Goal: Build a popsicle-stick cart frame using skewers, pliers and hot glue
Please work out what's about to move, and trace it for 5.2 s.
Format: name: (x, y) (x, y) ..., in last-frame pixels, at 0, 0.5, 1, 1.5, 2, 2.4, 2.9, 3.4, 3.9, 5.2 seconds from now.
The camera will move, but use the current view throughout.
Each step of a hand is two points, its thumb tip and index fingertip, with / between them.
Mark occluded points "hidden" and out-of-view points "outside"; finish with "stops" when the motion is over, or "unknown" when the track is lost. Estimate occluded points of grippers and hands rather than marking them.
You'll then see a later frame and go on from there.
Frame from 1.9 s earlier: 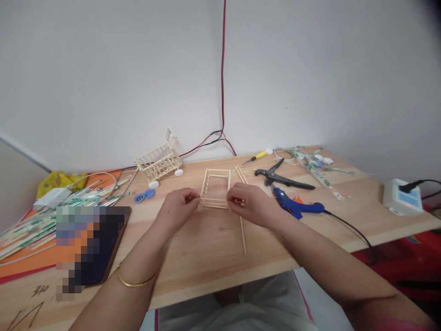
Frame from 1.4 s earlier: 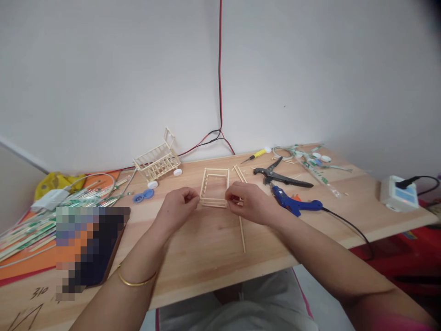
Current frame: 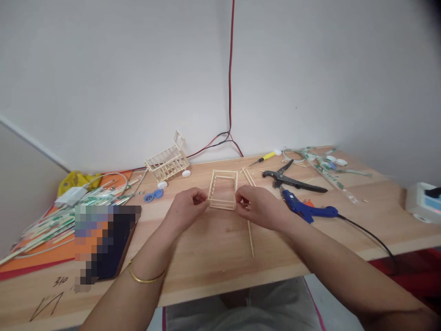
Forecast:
short wooden stick: (223, 200) (222, 197) (222, 196) (223, 194) (223, 194) (223, 194) (223, 194) (222, 194) (224, 194) (234, 191)
left hand: (208, 203)/(209, 204) (208, 202)/(209, 200) (207, 201)/(209, 201) (209, 200)/(205, 201) (210, 202)/(207, 199) (210, 202)/(210, 197) (209, 200)/(210, 198) (209, 199)/(209, 197) (209, 198)/(210, 197) (209, 201)/(213, 190)
right hand: (242, 205)/(242, 206) (242, 203)/(242, 205) (242, 198)/(240, 201) (243, 198)/(240, 200) (245, 196)/(241, 198) (241, 195)/(238, 198) (241, 194)/(237, 196) (241, 194)/(238, 198) (243, 195)/(238, 197) (239, 199)/(233, 197)

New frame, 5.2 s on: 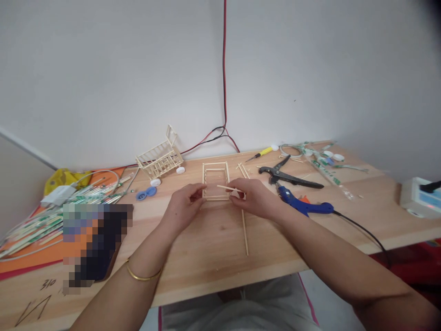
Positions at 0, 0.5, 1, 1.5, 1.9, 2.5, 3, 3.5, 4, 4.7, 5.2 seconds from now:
short wooden stick: (229, 188) (229, 189) (229, 188) (243, 173) (240, 161) (234, 163) (233, 162) (232, 162) (236, 164) (235, 163) (242, 158)
left hand: (202, 199)/(207, 187) (201, 198)/(207, 187) (201, 199)/(207, 187) (201, 200)/(204, 182) (199, 202)/(204, 199) (199, 200)/(204, 199) (198, 199)/(204, 199) (198, 198)/(203, 198) (197, 198)/(204, 196) (196, 197)/(201, 196) (205, 206)/(207, 188)
right hand: (234, 197)/(227, 194) (234, 197)/(227, 194) (234, 197)/(226, 194) (238, 186)/(236, 183) (240, 166)/(229, 162) (236, 172)/(226, 171) (236, 173)/(225, 171) (237, 173)/(227, 173) (237, 171)/(228, 172) (238, 172)/(229, 174) (243, 168)/(234, 164)

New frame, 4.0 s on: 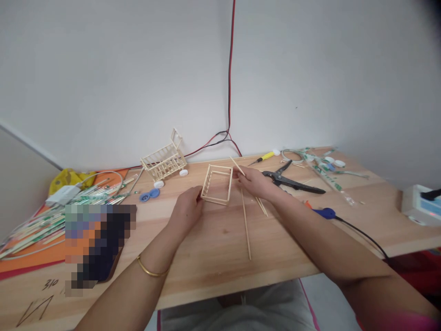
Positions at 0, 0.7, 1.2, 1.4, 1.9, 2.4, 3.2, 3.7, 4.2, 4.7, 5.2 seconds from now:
short wooden stick: (238, 167) (238, 167) (245, 163) (243, 165) (238, 172) (236, 174) (234, 175) (245, 157) (228, 169) (221, 171) (222, 171)
left hand: (201, 200)/(207, 199) (199, 200)/(204, 198) (208, 209)/(210, 191) (211, 207)/(206, 177) (214, 209)/(209, 160) (216, 211)/(213, 163) (215, 212)/(210, 165) (211, 185)/(202, 160) (206, 175)/(205, 175) (210, 173)/(209, 173) (210, 173)/(209, 174)
right hand: (240, 175)/(231, 176) (241, 175)/(232, 177) (245, 172)/(237, 168) (242, 173)/(232, 169) (242, 209)/(238, 159) (241, 206)/(235, 161) (240, 208)/(233, 164) (251, 164)/(246, 162) (242, 170)/(235, 169) (234, 171)/(227, 172) (235, 171)/(228, 172)

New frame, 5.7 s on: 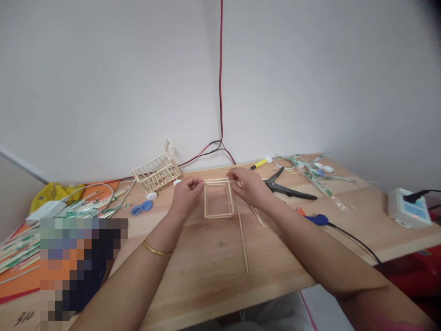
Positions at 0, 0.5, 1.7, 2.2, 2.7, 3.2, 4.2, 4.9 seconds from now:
short wooden stick: (218, 181) (218, 181) (218, 181) (218, 181) (219, 181) (219, 180) (242, 182) (223, 183)
right hand: (234, 182)/(229, 180) (235, 183)/(230, 183) (233, 182)/(228, 182) (233, 182)/(228, 183) (233, 182)/(227, 184) (234, 181)/(228, 183) (263, 182)/(256, 184) (240, 183)/(236, 183)

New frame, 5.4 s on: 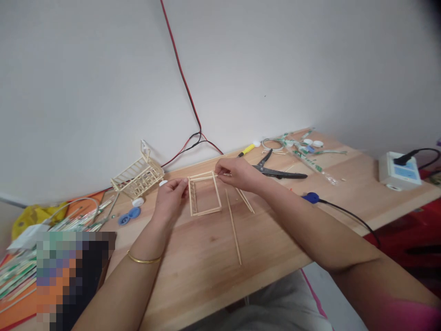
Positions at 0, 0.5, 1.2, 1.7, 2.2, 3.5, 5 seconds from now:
short wooden stick: (206, 177) (205, 176) (204, 176) (210, 174) (230, 172) (207, 182) (200, 183)
right hand: (222, 175)/(219, 176) (221, 173)/(218, 176) (221, 172)/(216, 175) (234, 167)/(227, 169) (246, 168)/(236, 171) (227, 179)/(219, 181) (217, 178)/(209, 182)

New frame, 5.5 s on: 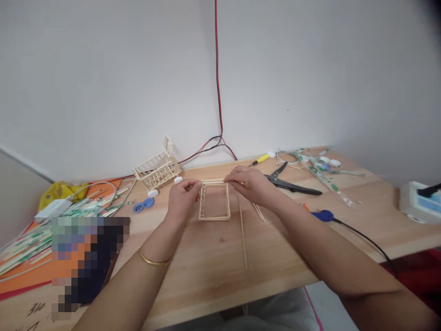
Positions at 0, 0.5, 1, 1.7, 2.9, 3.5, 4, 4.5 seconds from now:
short wooden stick: (216, 182) (216, 182) (216, 182) (216, 182) (226, 191) (219, 181) stops
left hand: (202, 183)/(202, 188) (202, 183)/(201, 190) (202, 182)/(201, 189) (202, 183)/(202, 190) (220, 195)/(223, 193) (197, 184)/(200, 183) (199, 185)/(204, 183) (200, 186)/(204, 184)
right hand: (232, 182)/(224, 184) (236, 183)/(229, 181) (234, 183)/(229, 181) (234, 182)/(229, 182) (232, 192)/(224, 189) (237, 182)/(233, 183) stops

